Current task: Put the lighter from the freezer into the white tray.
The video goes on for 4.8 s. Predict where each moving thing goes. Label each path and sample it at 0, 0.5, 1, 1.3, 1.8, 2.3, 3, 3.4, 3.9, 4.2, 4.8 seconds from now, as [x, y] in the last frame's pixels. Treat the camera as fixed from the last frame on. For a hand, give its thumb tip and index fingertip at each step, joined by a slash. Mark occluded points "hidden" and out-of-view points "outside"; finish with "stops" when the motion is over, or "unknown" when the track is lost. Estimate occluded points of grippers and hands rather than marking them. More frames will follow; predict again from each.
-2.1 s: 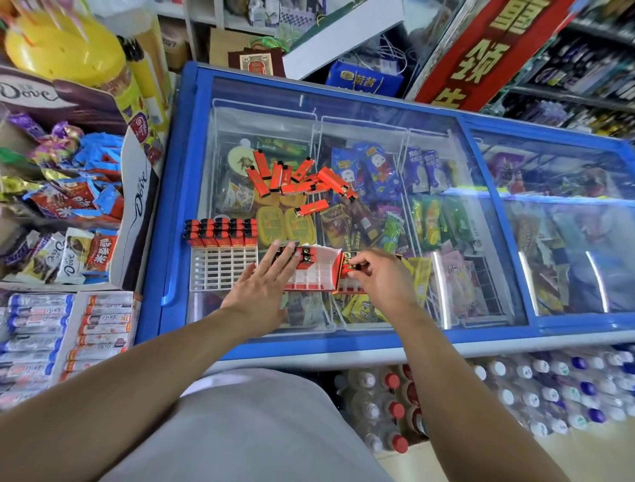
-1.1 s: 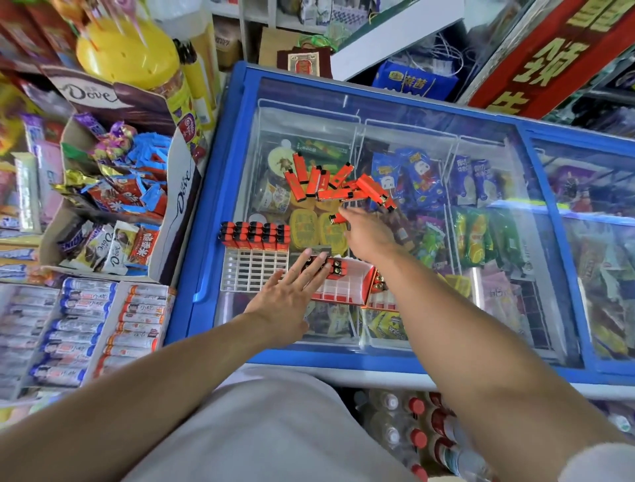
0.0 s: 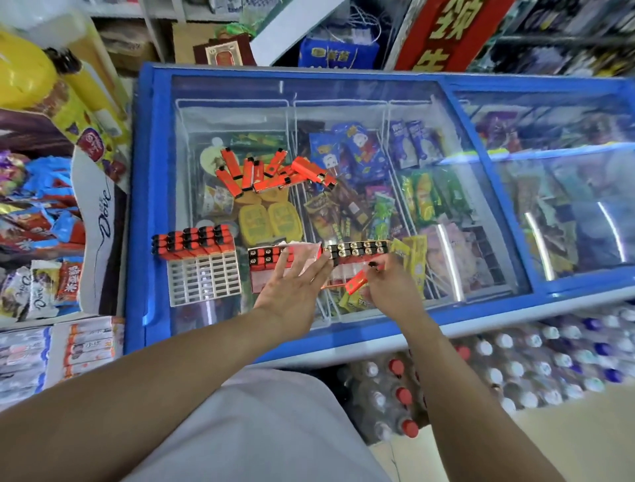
red lighter: [359, 280] [349, 267] [345, 264] hidden hidden hidden hidden hidden hidden hidden hidden
red lighter: [308, 174] [308, 174] [308, 174] [308, 174] [305, 173] [326, 176] [357, 261] [355, 259] hidden hidden hidden
red lighter: [319, 172] [319, 172] [319, 172] [319, 172] [319, 172] [319, 172] [319, 172] [319, 172] [319, 172] [325, 170] [338, 191]
left hand: [308, 305]/[329, 256] [309, 308]/[329, 256] [309, 309]/[328, 258] [306, 307]/[322, 255] [280, 302]/[283, 242] [286, 299]/[283, 241] [316, 309]/[337, 258] [316, 310]/[336, 260] [309, 304]/[325, 252] [279, 298]/[288, 245] [290, 298]/[293, 243]
right hand: [366, 266]/[369, 267] [349, 261]/[360, 268] [346, 255]/[351, 269] [349, 206]/[351, 204] [313, 181]/[316, 161] [334, 181]/[336, 173] [353, 272]/[357, 264] [356, 263]/[357, 249] [329, 194]/[335, 180] [318, 169]/[330, 176] [331, 191]/[339, 188]

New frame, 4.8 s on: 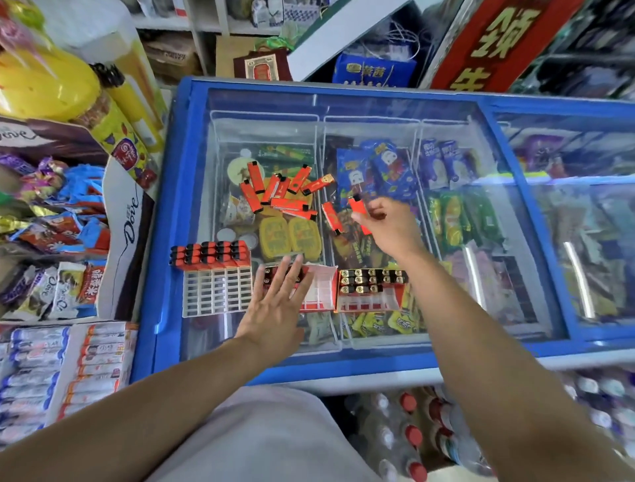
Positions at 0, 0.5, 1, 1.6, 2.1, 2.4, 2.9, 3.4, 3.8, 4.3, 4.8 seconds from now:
red lighter: [360, 214] [402, 296] [394, 287] hidden hidden hidden hidden hidden hidden hidden hidden
red lighter: [332, 218] [332, 218] [332, 218] [328, 216] [359, 221] [429, 264] [404, 289] [403, 291] hidden hidden hidden
left hand: [301, 322]/[309, 265] [331, 330]/[356, 283] [329, 332]/[356, 284] [288, 323]/[300, 271] [297, 330]/[306, 269] [338, 332]/[359, 280] [327, 332]/[355, 283] [329, 333]/[355, 283] [303, 303]/[305, 251] [218, 315]/[198, 256] [211, 316]/[197, 256]
right hand: [352, 214]/[361, 211] [403, 301]/[402, 292] [389, 291]/[393, 276] [325, 225]/[336, 230] [361, 220]/[370, 215] [424, 253]/[432, 243] [395, 292]/[399, 282] [398, 295]/[403, 290] [409, 281]/[409, 280] [285, 216]/[294, 196] [288, 204]/[291, 198]

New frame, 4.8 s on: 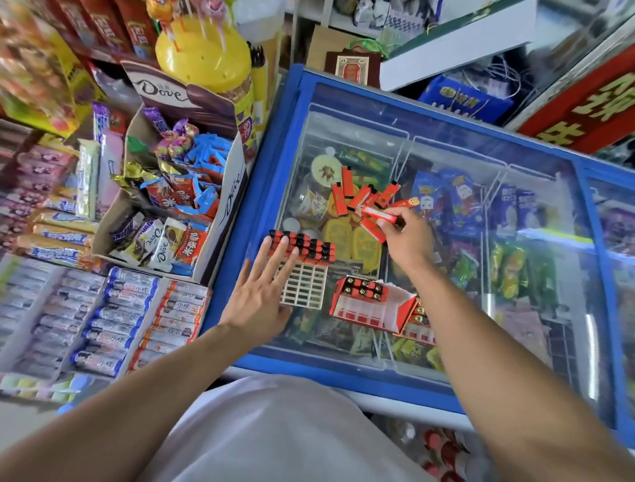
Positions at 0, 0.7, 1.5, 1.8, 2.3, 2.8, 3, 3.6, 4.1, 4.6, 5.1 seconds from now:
red lighter: [381, 215] [416, 318] [421, 334] [419, 327] hidden hidden hidden hidden hidden hidden hidden
red lighter: [373, 230] [373, 230] [373, 230] [373, 230] [371, 228] [460, 273] [454, 337] [435, 329] hidden hidden hidden
red lighter with cartoon picture: [405, 204] [405, 204] [405, 204] [405, 204] [405, 204] [405, 204] [405, 204] [405, 204] [405, 204] [396, 218] [340, 243]
left hand: [285, 305]/[291, 247] [338, 326]/[357, 283] [341, 347]/[352, 320] [340, 346]/[347, 323] [347, 341]/[368, 293] [393, 358]/[426, 320] [394, 359]/[424, 318] [389, 362]/[422, 319] [350, 321]/[369, 268] [330, 325]/[356, 278] [288, 328]/[296, 288]
right hand: [381, 220]/[384, 214] [416, 311]/[417, 293] [426, 333]/[425, 329] [438, 320]/[444, 311] [375, 241]/[381, 236] [476, 272]/[480, 266] [467, 340]/[473, 331] [438, 333]/[445, 329] [409, 247]/[407, 231] [396, 228]/[400, 226] [346, 240]/[345, 230]

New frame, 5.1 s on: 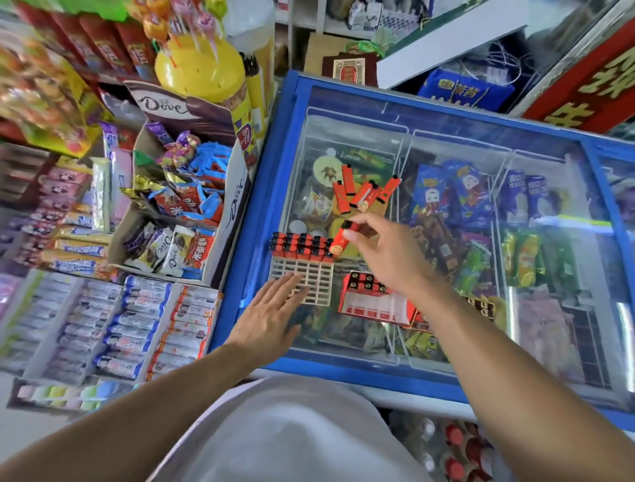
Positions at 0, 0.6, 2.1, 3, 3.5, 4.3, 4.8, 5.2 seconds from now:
red lighter with cartoon picture: [342, 238] [295, 252] hidden hidden hidden hidden hidden hidden
red lighter: [348, 180] [348, 180] [346, 170] [475, 326] [467, 327] hidden hidden hidden
left hand: [298, 325]/[304, 286] [299, 324]/[304, 279] [285, 287]/[281, 233] [376, 335]/[404, 296] [381, 341]/[409, 301] [342, 302]/[347, 254] [297, 291]/[301, 236] [298, 292]/[300, 235]
right hand: [347, 233]/[347, 224] [298, 258]/[300, 251] [338, 182]/[351, 183] [460, 331]/[468, 324] [457, 329]/[466, 337] [452, 253]/[451, 254] [351, 192]/[367, 197] [366, 186]/[371, 175]

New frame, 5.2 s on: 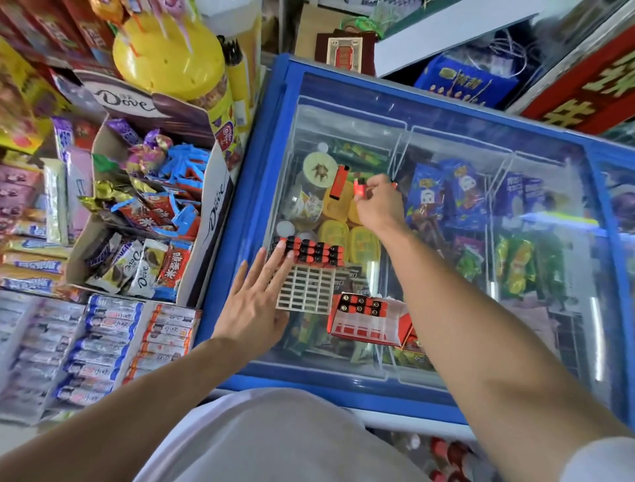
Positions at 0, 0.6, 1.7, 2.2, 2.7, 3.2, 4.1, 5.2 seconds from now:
red lighter: [360, 190] [495, 366] [457, 339] hidden hidden hidden hidden hidden
red lighter: [338, 182] [338, 182] [338, 182] [338, 182] [333, 173] [456, 242] [484, 360] hidden
left hand: [283, 312]/[286, 252] [387, 374]/[421, 329] [376, 350]/[406, 306] [287, 316]/[290, 271] [284, 320]/[293, 296] [324, 315]/[334, 280] [387, 375]/[432, 337] [289, 310]/[294, 249]
right hand: [359, 195]/[364, 182] [497, 372]/[505, 366] [459, 342]/[457, 340] [354, 222]/[354, 207] [348, 191]/[344, 183] [446, 251]/[446, 262] [473, 364]/[480, 353] [386, 248]/[389, 229]

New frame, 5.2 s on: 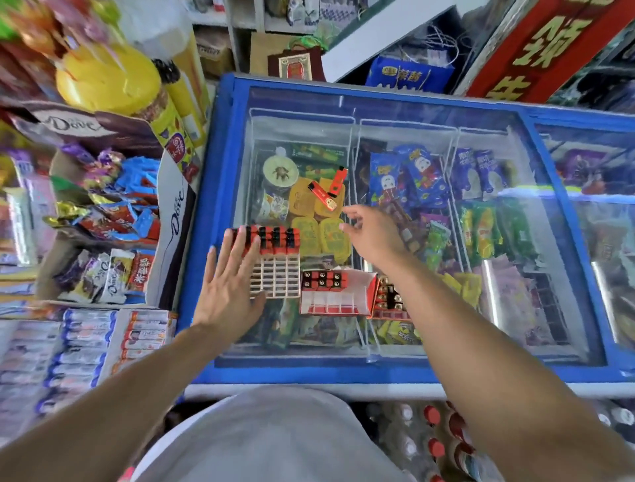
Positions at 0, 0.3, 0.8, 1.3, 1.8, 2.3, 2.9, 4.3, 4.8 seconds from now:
red lighter with cartoon picture: [322, 196] [317, 192] [288, 216] [252, 251] [256, 250] hidden hidden hidden hidden
red lighter: [337, 182] [337, 182] [337, 182] [337, 182] [337, 182] [341, 175] [366, 199] [384, 314] [362, 341]
left hand: [259, 297]/[252, 237] [260, 298]/[250, 239] [248, 294]/[223, 242] [245, 324]/[234, 271] [246, 327]/[236, 273] [258, 293]/[245, 239] [263, 295]/[245, 236] [288, 342]/[289, 287] [314, 335]/[297, 279]
right hand: [341, 225]/[342, 208] [322, 201]/[321, 196] [285, 212]/[290, 194] [248, 256]/[251, 247] [248, 253]/[257, 244] [333, 178]/[356, 174] [360, 191]/[366, 178] [383, 319]/[388, 309] [371, 320]/[368, 319]

